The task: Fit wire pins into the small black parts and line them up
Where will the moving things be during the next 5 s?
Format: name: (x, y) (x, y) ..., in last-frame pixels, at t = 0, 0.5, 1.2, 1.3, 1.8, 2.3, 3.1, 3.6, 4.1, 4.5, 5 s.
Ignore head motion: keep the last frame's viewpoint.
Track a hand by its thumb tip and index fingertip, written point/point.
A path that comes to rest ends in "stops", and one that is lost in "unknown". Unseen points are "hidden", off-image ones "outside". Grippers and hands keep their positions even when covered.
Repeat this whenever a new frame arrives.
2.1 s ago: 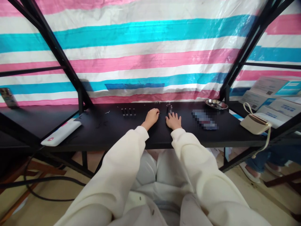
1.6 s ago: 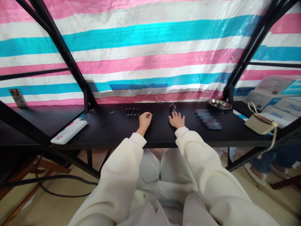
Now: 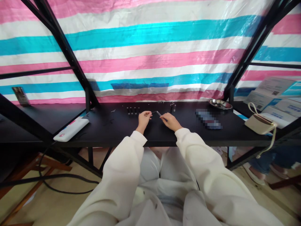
small black cylindrical part with metal end: (159, 114) (161, 113) (162, 114) (162, 114) (161, 113) (161, 114) (162, 114) (162, 114) (161, 114) (161, 116) (143, 111)
left hand: (152, 113)/(151, 113) (152, 113)/(151, 113) (154, 113)/(152, 114) (154, 113)/(152, 114) (156, 114)/(155, 113) (158, 116)/(158, 112) (160, 119)/(159, 112) (161, 121)/(160, 113) (159, 115)/(157, 109) (164, 116)/(162, 118) (146, 114)/(145, 114)
right hand: (162, 118)/(159, 119) (165, 115)/(163, 114) (165, 114)/(166, 114) (165, 114)/(166, 114) (165, 114)/(166, 114) (166, 113)/(167, 115) (166, 113)/(166, 115) (165, 114)/(167, 116) (163, 116)/(164, 117) stops

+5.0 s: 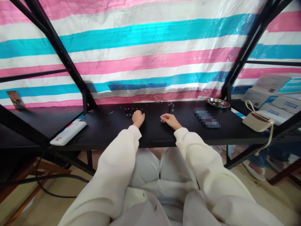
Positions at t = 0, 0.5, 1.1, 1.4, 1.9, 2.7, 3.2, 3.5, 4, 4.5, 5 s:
small black cylindrical part with metal end: (173, 108) (173, 108) (173, 108) (173, 108) (172, 108) (159, 120) (156, 121) stops
left hand: (144, 114)/(143, 115) (143, 115)/(142, 115) (145, 117)/(143, 118) (147, 118)/(147, 122) (151, 119)/(150, 123) (157, 122)/(159, 118) (154, 121)/(155, 119) (153, 120)/(154, 118) (155, 120)/(154, 120) stops
right hand: (160, 118)/(161, 118) (160, 118)/(161, 118) (166, 117)/(165, 118) (173, 117)/(173, 116) (168, 112)/(172, 111) (158, 122)/(158, 123) (156, 122)/(156, 122) (158, 120)/(160, 121) (159, 120)/(160, 121) (158, 121)/(157, 120) (156, 122)/(157, 123)

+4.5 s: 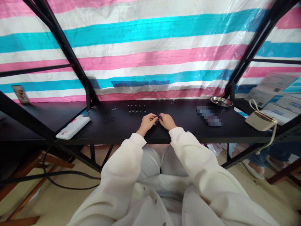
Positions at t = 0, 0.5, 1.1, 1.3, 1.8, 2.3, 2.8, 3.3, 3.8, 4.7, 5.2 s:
small black cylindrical part with metal end: (159, 117) (158, 118) (153, 110) (151, 110) (149, 109) (149, 109) (149, 109) (149, 109) (149, 109) (149, 109) (154, 110)
left hand: (158, 118)/(157, 117) (158, 119)/(157, 118) (145, 111)/(147, 114) (142, 111)/(145, 114) (144, 111)/(147, 114) (153, 116)/(154, 119) (153, 116)/(154, 119) (153, 116)/(153, 119) (148, 113)/(149, 117) stops
right hand: (160, 118)/(159, 117) (159, 119)/(159, 120) (151, 113)/(152, 113) (149, 112)/(150, 111) (148, 114)/(152, 112) (157, 120)/(158, 116) (158, 120)/(157, 116) (158, 120)/(157, 117) (157, 120)/(156, 117) (147, 116)/(147, 112) (151, 120)/(150, 113)

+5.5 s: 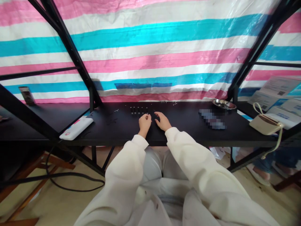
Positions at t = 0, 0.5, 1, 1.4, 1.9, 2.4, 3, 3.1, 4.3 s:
small black cylindrical part with metal end: (157, 114) (159, 115) (158, 114) (158, 115) (158, 114) (157, 115) (158, 117) (157, 117) (167, 110)
left hand: (150, 115)/(151, 119) (157, 116)/(156, 115) (155, 115)/(154, 114) (154, 115)/(154, 116) (155, 116)/(155, 115) (152, 114)/(153, 119) (157, 116)/(155, 119) (156, 116)/(154, 118) (155, 115)/(157, 119)
right hand: (156, 120)/(153, 113) (160, 111)/(160, 113) (160, 111)/(161, 113) (160, 112)/(161, 114) (159, 112)/(161, 114) (159, 112)/(160, 114) (158, 113)/(160, 115) (157, 114)/(159, 116) (163, 114)/(166, 115)

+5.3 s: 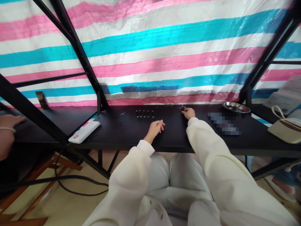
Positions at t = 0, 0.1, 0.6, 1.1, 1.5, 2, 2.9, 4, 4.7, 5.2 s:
small black cylindrical part with metal end: (153, 114) (153, 114) (153, 114) (153, 114) (153, 114) (153, 113) (168, 122) (169, 120) (169, 120) (168, 123)
left hand: (163, 120)/(165, 126) (163, 120)/(165, 126) (163, 120)/(165, 126) (163, 120)/(165, 126) (156, 120)/(153, 113) (154, 114)/(154, 107) (167, 123)/(166, 121) (166, 121)/(165, 119) (165, 120)/(163, 119) (168, 123)/(167, 123)
right hand: (182, 112)/(183, 112) (182, 112)/(183, 112) (185, 115)/(184, 114) (185, 121)/(185, 119) (170, 122)/(169, 124) (169, 123)/(169, 125) (171, 119)/(172, 121) (171, 117)/(172, 120) (172, 117)/(173, 120) (168, 121)/(169, 124)

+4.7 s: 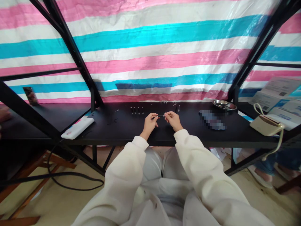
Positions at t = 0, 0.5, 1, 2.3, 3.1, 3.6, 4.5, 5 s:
small black cylindrical part with metal end: (161, 116) (161, 119) (161, 118) (178, 109) stops
right hand: (165, 113)/(166, 116) (161, 117)/(162, 120) (159, 123)/(160, 123) (176, 111)/(177, 111) (178, 113)/(179, 112) (178, 114)/(180, 113) (173, 116)/(171, 117) (168, 118)/(167, 118)

